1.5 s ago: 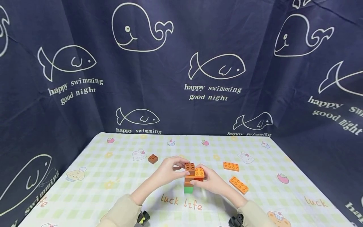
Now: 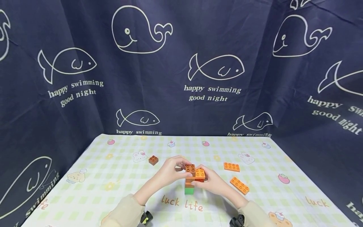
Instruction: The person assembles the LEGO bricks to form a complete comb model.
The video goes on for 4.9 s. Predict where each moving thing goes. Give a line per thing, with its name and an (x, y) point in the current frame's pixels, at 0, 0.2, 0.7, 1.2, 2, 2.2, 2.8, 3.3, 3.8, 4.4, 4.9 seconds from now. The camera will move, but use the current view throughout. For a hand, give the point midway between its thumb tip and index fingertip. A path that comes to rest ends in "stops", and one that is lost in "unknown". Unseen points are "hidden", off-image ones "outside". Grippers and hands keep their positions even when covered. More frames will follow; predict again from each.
right hand: (195, 179) (195, 178) (195, 179) (195, 179) (196, 180) (196, 180) (195, 179) (196, 179) (200, 180) (209, 176) (219, 173)

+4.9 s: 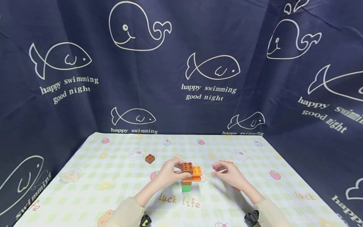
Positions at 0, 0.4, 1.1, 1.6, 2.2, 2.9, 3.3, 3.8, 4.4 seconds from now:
orange 2x4 flat LEGO plate: (235, 182) (235, 182) (235, 182) (233, 181) (232, 180) (230, 176) (227, 170) (224, 165) (219, 161)
right hand: (216, 171) (222, 170) (230, 175) (234, 179) (235, 182) (232, 179) (229, 171) (226, 165) (220, 160)

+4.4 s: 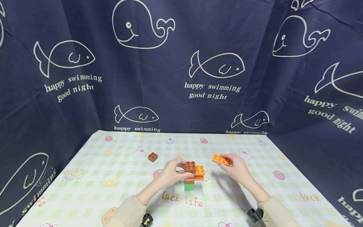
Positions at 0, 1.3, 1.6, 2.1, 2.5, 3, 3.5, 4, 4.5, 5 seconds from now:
orange 2x4 flat LEGO plate: (222, 160) (210, 157) (207, 157) (203, 157) (200, 159) (197, 161) (197, 162) stops
right hand: (223, 160) (211, 157) (208, 157) (203, 158) (200, 159) (198, 162) (197, 164) stops

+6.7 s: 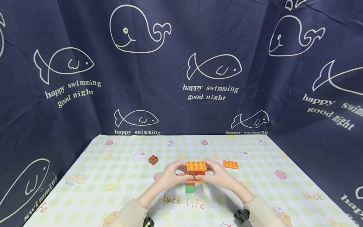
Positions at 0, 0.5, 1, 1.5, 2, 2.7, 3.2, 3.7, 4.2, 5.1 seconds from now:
left hand: (195, 174) (195, 174) (194, 174) (195, 174) (195, 173) (186, 170) (177, 162) (173, 157) (169, 155) (161, 153)

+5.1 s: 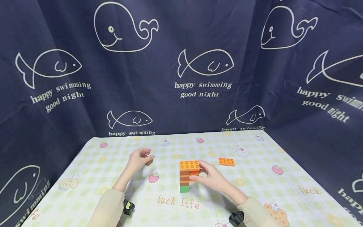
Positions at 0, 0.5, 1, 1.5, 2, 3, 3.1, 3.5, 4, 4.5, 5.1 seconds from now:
brown 2x2 LEGO brick: (148, 160) (148, 160) (147, 160) (148, 161) (149, 162) (149, 160) (149, 159) (152, 158) (155, 157) (161, 153) (165, 152)
left hand: (155, 154) (153, 155) (152, 159) (151, 162) (151, 164) (152, 160) (153, 159) (155, 159) (159, 157) (164, 153) (168, 152)

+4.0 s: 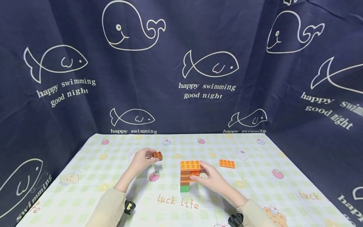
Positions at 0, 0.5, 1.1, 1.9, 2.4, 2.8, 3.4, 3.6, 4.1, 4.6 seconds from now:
brown 2x2 LEGO brick: (158, 156) (164, 152) (168, 151) (176, 152) (181, 156) (184, 158) (184, 161) stops
left hand: (161, 156) (166, 152) (171, 151) (178, 152) (184, 156) (186, 158) (187, 161) stops

